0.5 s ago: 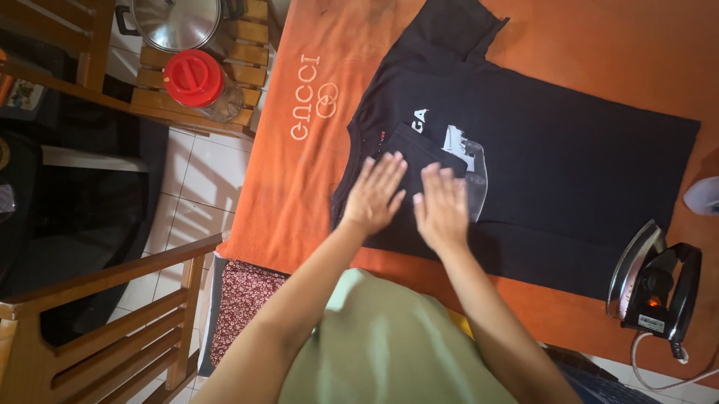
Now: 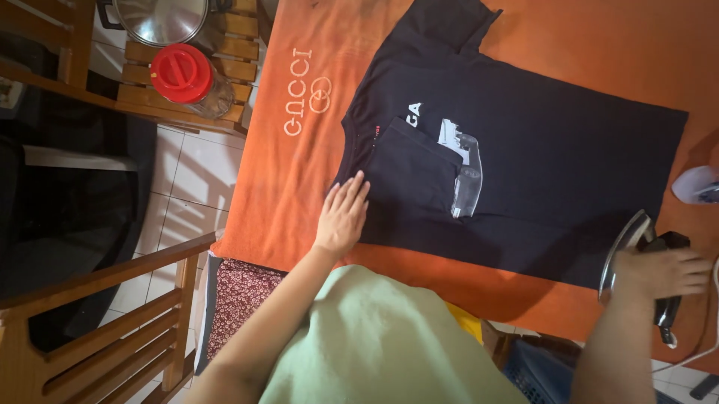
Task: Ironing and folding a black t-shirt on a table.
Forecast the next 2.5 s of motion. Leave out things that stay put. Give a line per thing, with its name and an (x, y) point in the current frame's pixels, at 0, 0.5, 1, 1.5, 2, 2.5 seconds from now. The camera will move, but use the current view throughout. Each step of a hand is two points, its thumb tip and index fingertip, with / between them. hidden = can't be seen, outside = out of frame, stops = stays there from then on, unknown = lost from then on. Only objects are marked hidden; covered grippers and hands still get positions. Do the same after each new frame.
black and silver clothes iron: (643, 275) (565, 250) (518, 252) (519, 249) (531, 256) (531, 256)
left hand: (365, 202)/(362, 179) (426, 174)/(430, 159) (453, 164)/(460, 150) (459, 160)/(453, 154) (461, 157)/(453, 154) (469, 146)/(461, 132)
right hand: (634, 245)/(703, 259) (573, 244)/(584, 237) (502, 254)/(510, 241) (511, 253)/(517, 239) (432, 235)/(441, 212) (428, 242)/(446, 210)

